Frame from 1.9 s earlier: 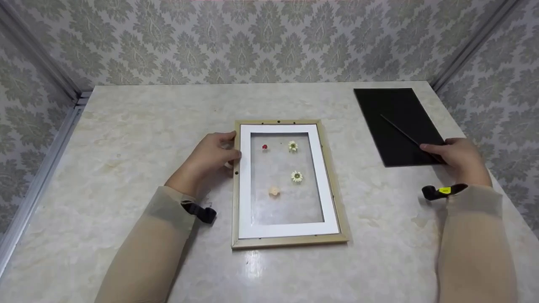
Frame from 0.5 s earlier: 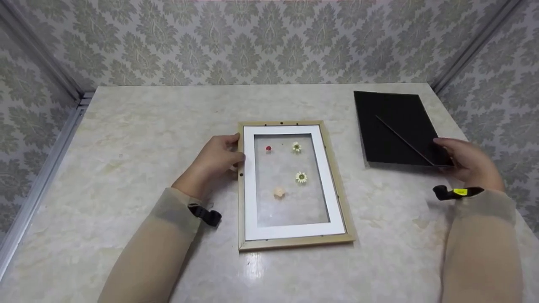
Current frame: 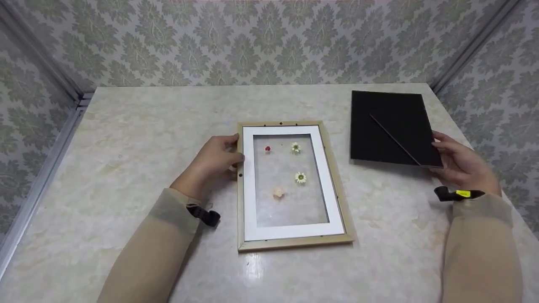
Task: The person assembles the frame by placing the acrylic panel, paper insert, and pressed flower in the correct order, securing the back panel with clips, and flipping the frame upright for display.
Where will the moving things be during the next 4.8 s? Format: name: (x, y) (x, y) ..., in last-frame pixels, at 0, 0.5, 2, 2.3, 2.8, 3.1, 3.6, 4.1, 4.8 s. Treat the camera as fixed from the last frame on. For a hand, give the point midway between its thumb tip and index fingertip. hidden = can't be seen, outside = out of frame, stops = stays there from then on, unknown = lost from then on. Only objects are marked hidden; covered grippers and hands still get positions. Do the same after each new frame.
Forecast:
black backing panel with stand: (392, 127) (395, 110) (293, 176) (291, 178) stops
left hand: (236, 145) (235, 144) (236, 145) (236, 145) (236, 145) (241, 147) (242, 152) (243, 158) (244, 158)
right hand: (424, 136) (434, 123) (331, 177) (327, 179) (322, 177) (319, 180) (317, 184) (317, 187) (313, 222)

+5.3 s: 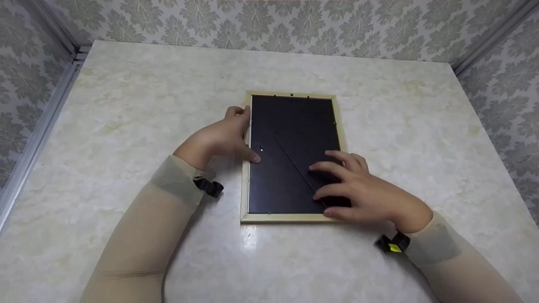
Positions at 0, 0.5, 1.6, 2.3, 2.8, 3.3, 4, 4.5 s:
right hand: (314, 205) (315, 187) (324, 175) (339, 171) (337, 168) (332, 165) (333, 162) (332, 135)

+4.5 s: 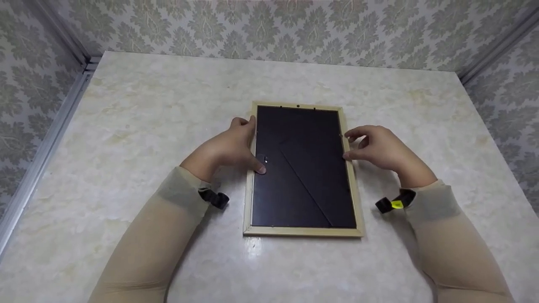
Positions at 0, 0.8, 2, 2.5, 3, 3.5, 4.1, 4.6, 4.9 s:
right hand: (338, 144) (335, 147) (315, 120) (310, 117) (311, 120) (311, 121) (281, 115) stops

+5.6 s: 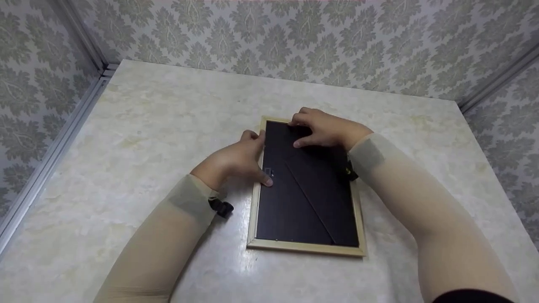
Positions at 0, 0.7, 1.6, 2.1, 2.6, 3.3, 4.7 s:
left hand: (265, 153) (265, 153) (262, 151) (262, 152) (262, 151) (253, 180) (252, 192)
right hand: (286, 136) (281, 135) (265, 145) (265, 147) (266, 145) (331, 174) (336, 185)

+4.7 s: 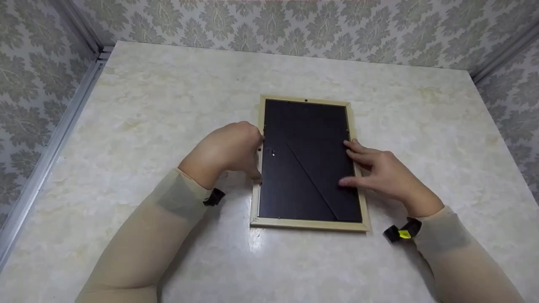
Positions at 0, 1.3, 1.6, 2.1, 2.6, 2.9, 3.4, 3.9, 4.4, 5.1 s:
black backing panel with stand: (308, 158) (309, 159) (307, 158) (307, 138) (309, 132) stops
light wooden picture frame: (308, 160) (309, 160) (307, 159) (307, 140) (309, 133) stops
left hand: (252, 170) (256, 167) (257, 200) (259, 172) (269, 156) (266, 157) (272, 166) (268, 156) (265, 142) (260, 126)

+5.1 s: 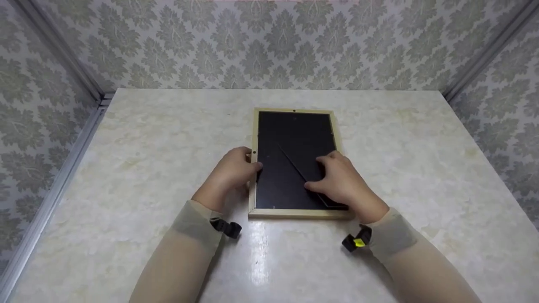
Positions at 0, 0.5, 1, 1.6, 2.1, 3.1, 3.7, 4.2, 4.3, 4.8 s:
black backing panel with stand: (298, 158) (298, 158) (301, 149) (297, 133) (290, 117) (286, 101) (294, 101) (295, 111) stops
light wooden picture frame: (298, 160) (298, 160) (301, 151) (297, 134) (290, 117) (286, 97) (294, 95) (295, 103) stops
left hand: (252, 155) (250, 155) (256, 154) (252, 143) (242, 131) (234, 121) (235, 125) (235, 129) (233, 130) (234, 135)
right hand: (307, 169) (308, 164) (311, 158) (309, 147) (326, 144) (324, 152) (321, 169) (334, 138) (359, 112) (372, 68)

